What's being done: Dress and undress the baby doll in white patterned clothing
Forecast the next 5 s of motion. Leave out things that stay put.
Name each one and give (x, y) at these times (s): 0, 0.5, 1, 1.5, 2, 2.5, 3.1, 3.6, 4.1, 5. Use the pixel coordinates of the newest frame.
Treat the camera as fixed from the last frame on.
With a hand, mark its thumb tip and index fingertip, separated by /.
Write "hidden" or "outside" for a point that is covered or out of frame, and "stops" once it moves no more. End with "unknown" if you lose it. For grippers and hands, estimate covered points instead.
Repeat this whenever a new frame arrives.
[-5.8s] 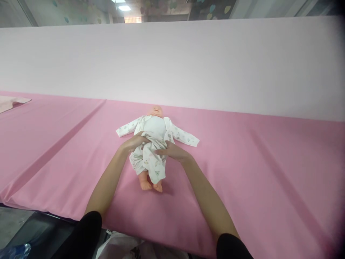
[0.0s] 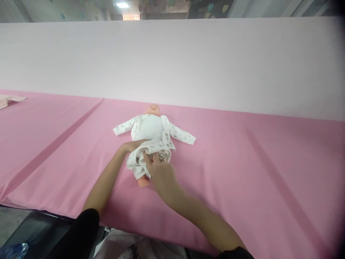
white patterned baby pants: (148, 156) (149, 157) (147, 160) (148, 161) (148, 161) (149, 167) (149, 157) (150, 158) (151, 160) (151, 153)
white patterned baby shirt: (154, 128) (152, 128) (151, 129) (151, 128) (154, 130) (153, 119) stops
left hand: (149, 156)/(155, 151) (138, 131)/(141, 128) (126, 130)/(131, 128) (137, 124)/(139, 120) (149, 134)/(152, 136) (152, 157)/(147, 158) (150, 135)/(149, 135) (145, 143)/(147, 145) (136, 141)/(134, 144) (133, 134)/(137, 134)
right hand: (157, 168)/(146, 152) (152, 173)/(145, 161) (161, 181)/(150, 178) (165, 127)/(167, 125) (189, 131)/(190, 129) (157, 147)/(154, 148) (152, 137)/(147, 137) (156, 131)/(156, 134) (161, 141)/(167, 144) (168, 135)/(166, 135)

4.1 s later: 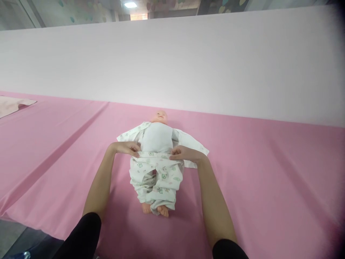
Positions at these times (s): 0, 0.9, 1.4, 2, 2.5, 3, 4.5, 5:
white patterned baby pants: (156, 178) (156, 168) (156, 168) (156, 166) (157, 167) (156, 165) stops
left hand: (140, 157)/(137, 159) (137, 145)/(142, 145) (139, 145)/(138, 146) (146, 147)/(148, 144) (142, 141)/(143, 139) (143, 129)/(142, 129) (140, 135)/(140, 128) (135, 124)/(137, 126)
right hand: (169, 158)/(176, 161) (176, 149)/(174, 148) (175, 151)/(172, 149) (167, 150)/(166, 141) (176, 144)/(175, 143) (174, 133)/(173, 135) (183, 137)/(183, 135) (194, 138)/(197, 140)

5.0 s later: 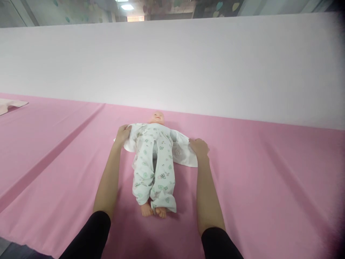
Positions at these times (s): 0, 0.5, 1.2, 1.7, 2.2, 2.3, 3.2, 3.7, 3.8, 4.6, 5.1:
left hand: (131, 127)/(134, 129) (142, 133)/(144, 131) (158, 138)/(157, 137) (149, 124)/(152, 126) (142, 127)/(142, 127) (140, 127)/(141, 128) (156, 125)/(157, 124) (155, 125)/(156, 123) (155, 124)/(156, 124) (154, 124)/(155, 125) (154, 133)/(154, 134)
right hand: (191, 140)/(194, 142) (193, 139)/(193, 140) (196, 138)/(194, 141) (162, 133)/(160, 132) (158, 126)/(156, 126) (162, 126)/(158, 125) (158, 125)/(158, 121) (159, 124)/(158, 122) (158, 124)/(158, 122) (159, 125)/(161, 125) (156, 134)/(160, 137)

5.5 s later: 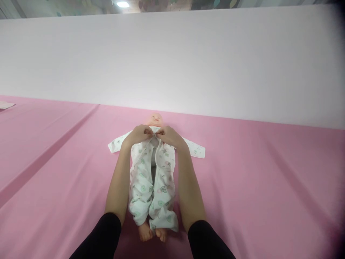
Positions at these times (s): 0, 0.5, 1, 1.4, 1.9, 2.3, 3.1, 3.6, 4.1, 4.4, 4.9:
left hand: (151, 137)/(152, 137) (153, 135)/(152, 131) (152, 136)/(153, 132) (149, 137)/(149, 136) (151, 146)/(151, 147) (154, 146)/(154, 145) (155, 147)/(153, 138) (152, 158)/(152, 147) (151, 169)/(154, 156) (140, 183)/(142, 175) (139, 183)/(140, 175)
right hand: (158, 137)/(155, 140) (156, 137)/(155, 137) (155, 138)/(154, 138) (157, 135)/(160, 138) (156, 148)/(160, 152) (153, 145)/(156, 148) (157, 149)/(157, 149) (152, 149)/(153, 149) (155, 168)/(152, 158) (165, 187)/(164, 179) (167, 190)/(167, 179)

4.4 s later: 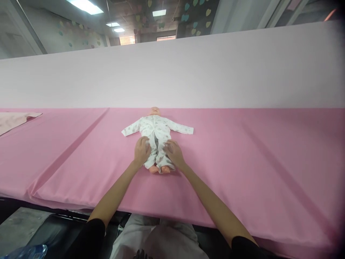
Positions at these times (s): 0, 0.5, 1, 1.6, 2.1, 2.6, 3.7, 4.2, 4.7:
left hand: (149, 145)/(150, 140) (148, 146)/(148, 142) (148, 146)/(149, 143) (142, 141)/(142, 136) (140, 135)/(142, 135) (149, 126)/(153, 127) (139, 133)/(141, 130) (144, 141)/(144, 141) (140, 139)/(138, 139)

